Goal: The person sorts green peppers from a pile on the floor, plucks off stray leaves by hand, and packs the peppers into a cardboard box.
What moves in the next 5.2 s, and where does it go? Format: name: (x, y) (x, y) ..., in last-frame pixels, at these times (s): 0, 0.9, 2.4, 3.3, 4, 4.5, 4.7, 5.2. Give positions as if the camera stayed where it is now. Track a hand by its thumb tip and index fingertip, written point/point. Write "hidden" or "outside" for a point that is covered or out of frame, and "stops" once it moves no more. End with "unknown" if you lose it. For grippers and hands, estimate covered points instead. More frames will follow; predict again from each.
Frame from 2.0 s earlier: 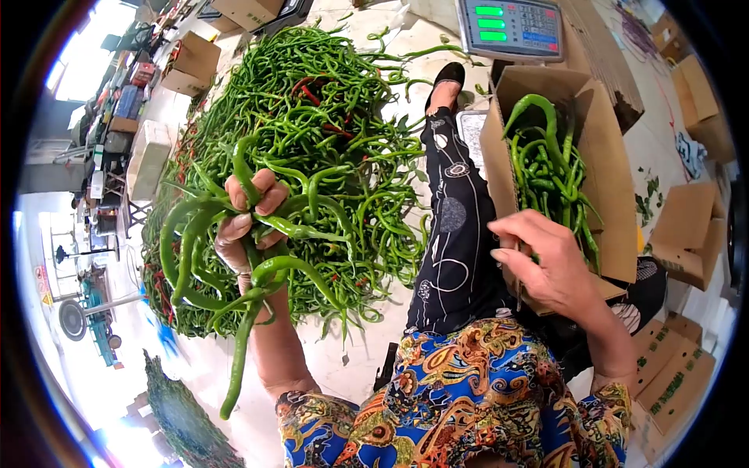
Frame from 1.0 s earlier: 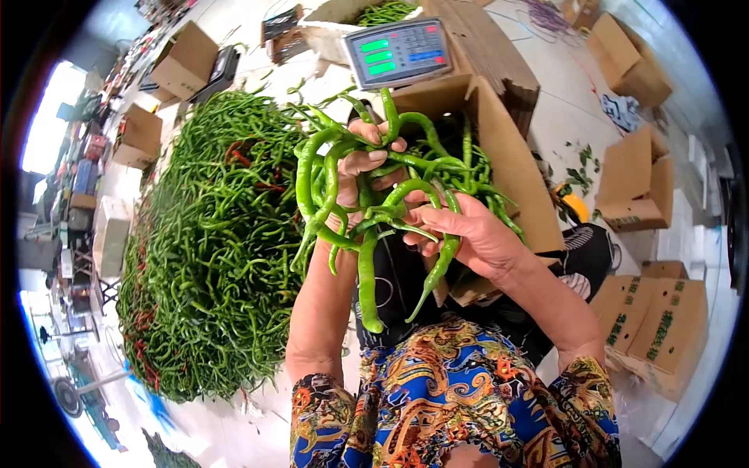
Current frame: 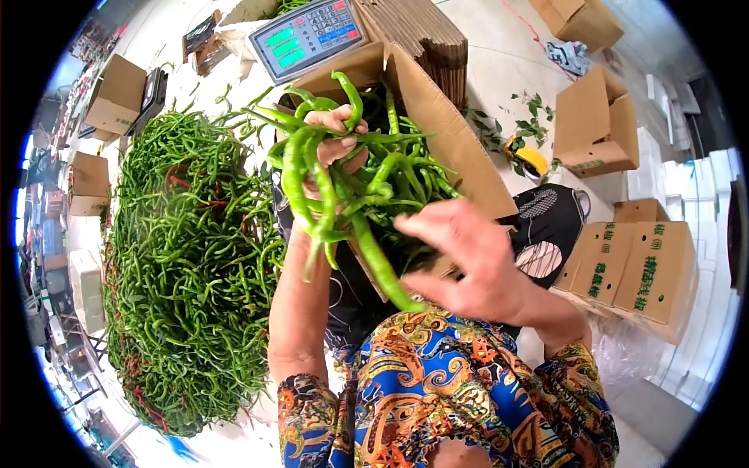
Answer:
large bunch of green peppers: (339, 173) (404, 176) hidden hidden hidden hidden hidden hidden
long curved green pepper: (377, 263) (500, 212) hidden hidden hidden hidden hidden hidden
handful of curly green peppers: hidden (356, 127) (414, 116) (308, 139) (337, 94) (341, 93) (350, 98) (354, 145)
left hand: (352, 143)/(337, 130) (411, 226)/(402, 170) (328, 112)/(333, 97) (395, 262)/(407, 241) (375, 256)/(394, 215) (369, 237)/(393, 208) (302, 132)/(316, 106) (295, 119)/(301, 113)
right hand: (405, 283)/(408, 222) (549, 120)/(516, 144) (433, 105)/(426, 99) (336, 162)/(326, 135) (362, 110)/(376, 97) (368, 128)/(375, 114) (379, 120)/(378, 103) (379, 170)/(369, 152)

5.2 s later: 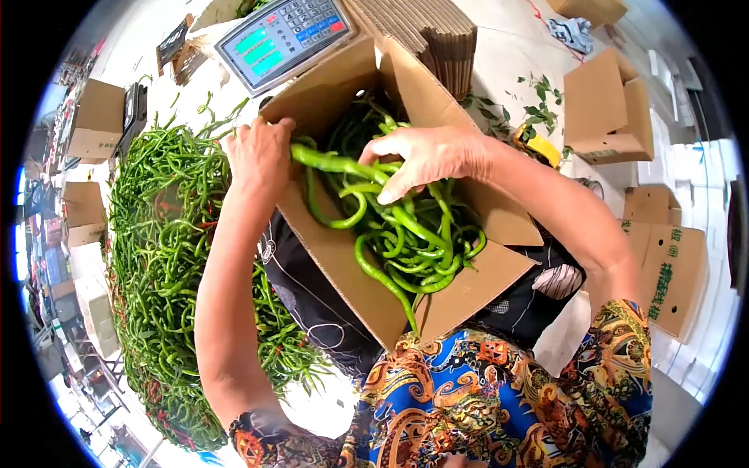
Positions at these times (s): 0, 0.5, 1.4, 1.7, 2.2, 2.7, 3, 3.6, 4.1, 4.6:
handful of curly green peppers: (351, 173) (383, 131) (371, 169) hidden hidden hidden hidden hidden hidden hidden
bunch of green peppers: hidden hidden hidden hidden (275, 278) (284, 281) (286, 266) (250, 265) (306, 286) (318, 294)
left hand: (278, 141)/(285, 131) (210, 129)/(208, 117) (327, 199)/(330, 181) (255, 245)/(253, 217) (289, 293)/(259, 290) (284, 299)/(278, 292) (296, 272)/(279, 279) (250, 278)/(247, 277) (309, 297)/(309, 295) (315, 306)/(309, 305)
right hand: (385, 206)/(369, 178) (377, 144)/(382, 120) (411, 178)/(383, 158) (445, 212)/(418, 196) (355, 321)/(323, 310) (340, 314)/(312, 309) (336, 312)/(309, 307) (332, 311)/(309, 305) (324, 312)/(305, 306) (323, 312)/(301, 303)

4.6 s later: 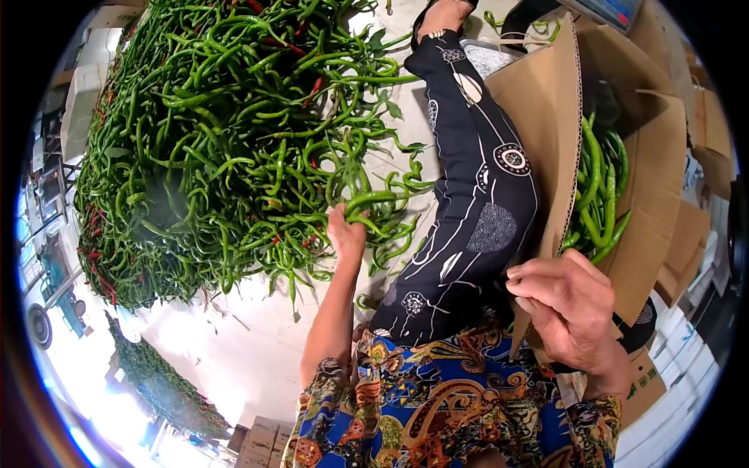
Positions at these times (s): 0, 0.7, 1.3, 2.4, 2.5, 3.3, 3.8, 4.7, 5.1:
bunch of green peppers: (365, 201) (367, 136) (319, 165) (378, 192) (386, 160) (623, 228) (595, 220) stops
bunch of twisted green peppers: hidden hidden hidden hidden hidden hidden (382, 210) (385, 218) (392, 240)
left hand: (359, 214)/(351, 209) (353, 149)/(347, 143) (293, 150)/(300, 132) (427, 212)/(426, 150) (429, 162)/(442, 110) (647, 307)/(642, 241) (386, 223)/(375, 221) (383, 210)/(380, 203) (390, 260)/(386, 246)
right hand: (516, 298)/(519, 280) (563, 303)/(569, 285) (578, 300)/(578, 285) (572, 354)/(573, 339) (603, 340)/(608, 324) (579, 340)/(584, 328) (580, 332)/(576, 320) (572, 338)/(565, 318) (571, 337)/(564, 318)

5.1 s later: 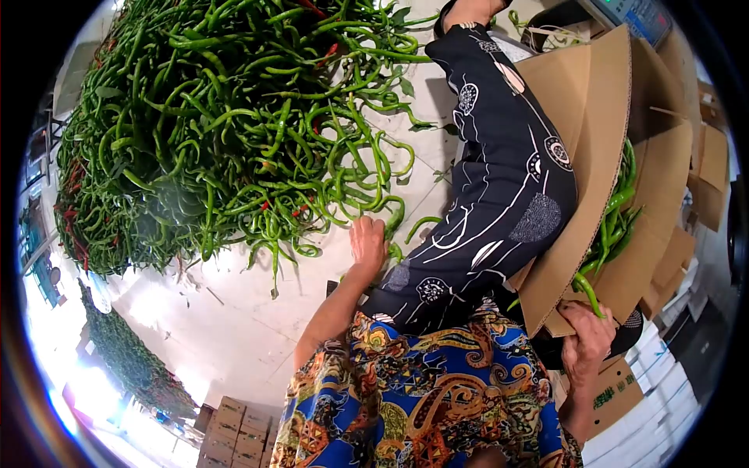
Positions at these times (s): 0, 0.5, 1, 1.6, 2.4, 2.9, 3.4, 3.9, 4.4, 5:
bunch of twisted green peppers: (386, 220) (402, 221) (336, 174) (367, 168) (329, 185) (451, 265) (667, 303) (678, 259) (659, 244) (695, 204)
left hand: (382, 241)/(380, 225) (403, 230)/(401, 220) (332, 181)/(317, 171) (372, 178)/(358, 164) (303, 168)/(297, 152) (465, 250)/(453, 179) (693, 264)/(698, 221) (685, 256)/(684, 218) (660, 217)/(665, 189) (679, 157)/(678, 143)
right hand: (574, 329)/(571, 309) (572, 332)/(567, 313) (572, 332)/(568, 313) (572, 328)/(569, 307) (553, 340)/(561, 332) (542, 391)/(589, 281) (681, 367)/(686, 323) (692, 291)/(691, 261) (685, 272)/(685, 253) (703, 258)/(713, 257)

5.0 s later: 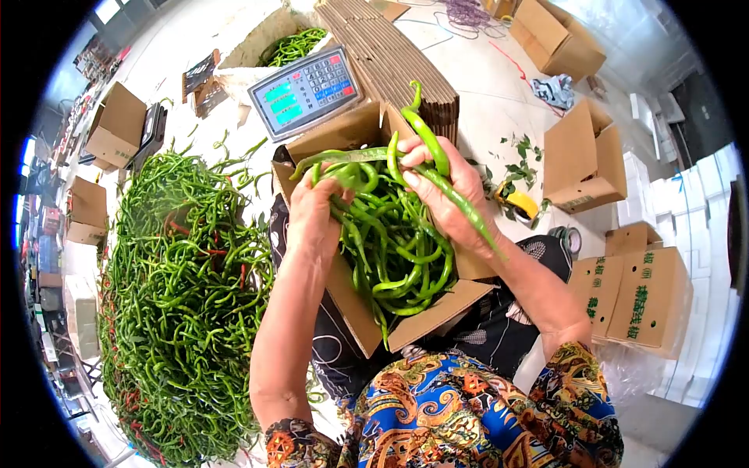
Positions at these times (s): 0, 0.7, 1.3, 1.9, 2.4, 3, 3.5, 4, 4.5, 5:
open cardboard box of peppers: (384, 228) (384, 228) (367, 253) (386, 245) (389, 224) (375, 252) (382, 246) (385, 243) stops
bunch of twisted green peppers: (380, 164) (367, 195) hidden hidden hidden hidden hidden hidden hidden hidden
long hooked green pepper: hidden hidden hidden hidden hidden hidden hidden (429, 286) (429, 286) (402, 320)
left hand: (338, 173)/(338, 163) (316, 253)/(292, 228) (305, 265)/(300, 248) (317, 251)/(318, 237) (316, 227)/(317, 216) (298, 287)/(297, 275) (308, 271)/(310, 263) (319, 263)/(317, 254) (385, 330)/(399, 311) (382, 296)/(382, 292)
right hand: (409, 179)/(411, 163) (432, 171)/(433, 131) (443, 235)/(448, 233) (456, 231)/(454, 227) (460, 204)/(460, 201) (458, 242)/(458, 238) (461, 218)/(457, 217) (460, 220)/(460, 215) (438, 283)/(425, 264) (438, 260)/(437, 255)

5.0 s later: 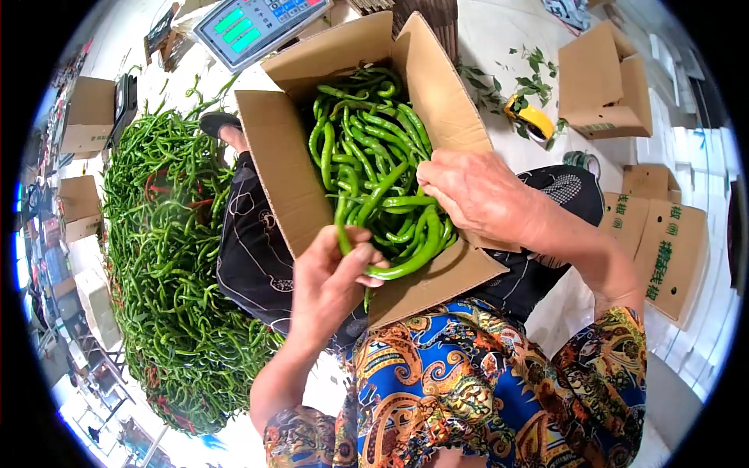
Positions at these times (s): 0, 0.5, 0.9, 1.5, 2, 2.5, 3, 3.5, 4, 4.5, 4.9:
long hooked green pepper: (396, 269) (396, 318) (392, 359) (393, 204) (416, 183) (401, 208) (401, 208) (401, 208) hidden hidden hidden
slender green pepper: (404, 201) (386, 223) (445, 197) hidden hidden hidden hidden hidden hidden hidden hidden
few thin green peppers: hidden hidden hidden hidden hidden hidden hidden hidden (308, 296) (281, 260) (322, 270)
left hand: (365, 244)/(367, 235) (370, 266)/(377, 259) (313, 285)/(335, 275) (368, 215)/(353, 179) (366, 172)/(356, 163) (353, 168)/(329, 143) (274, 180)/(267, 163) (173, 240)/(176, 232) (315, 297)/(316, 298) (292, 263)/(290, 268) (331, 275)/(326, 268)
right hand: (438, 192)/(436, 184) (400, 247)/(414, 239) (490, 227)/(503, 240) (440, 247)/(434, 231) (430, 249)/(417, 221) (426, 206)/(415, 181) (412, 193)/(400, 170) (408, 192)/(399, 176) (388, 191)/(387, 177) (371, 183)/(375, 177) (376, 188)/(378, 181)

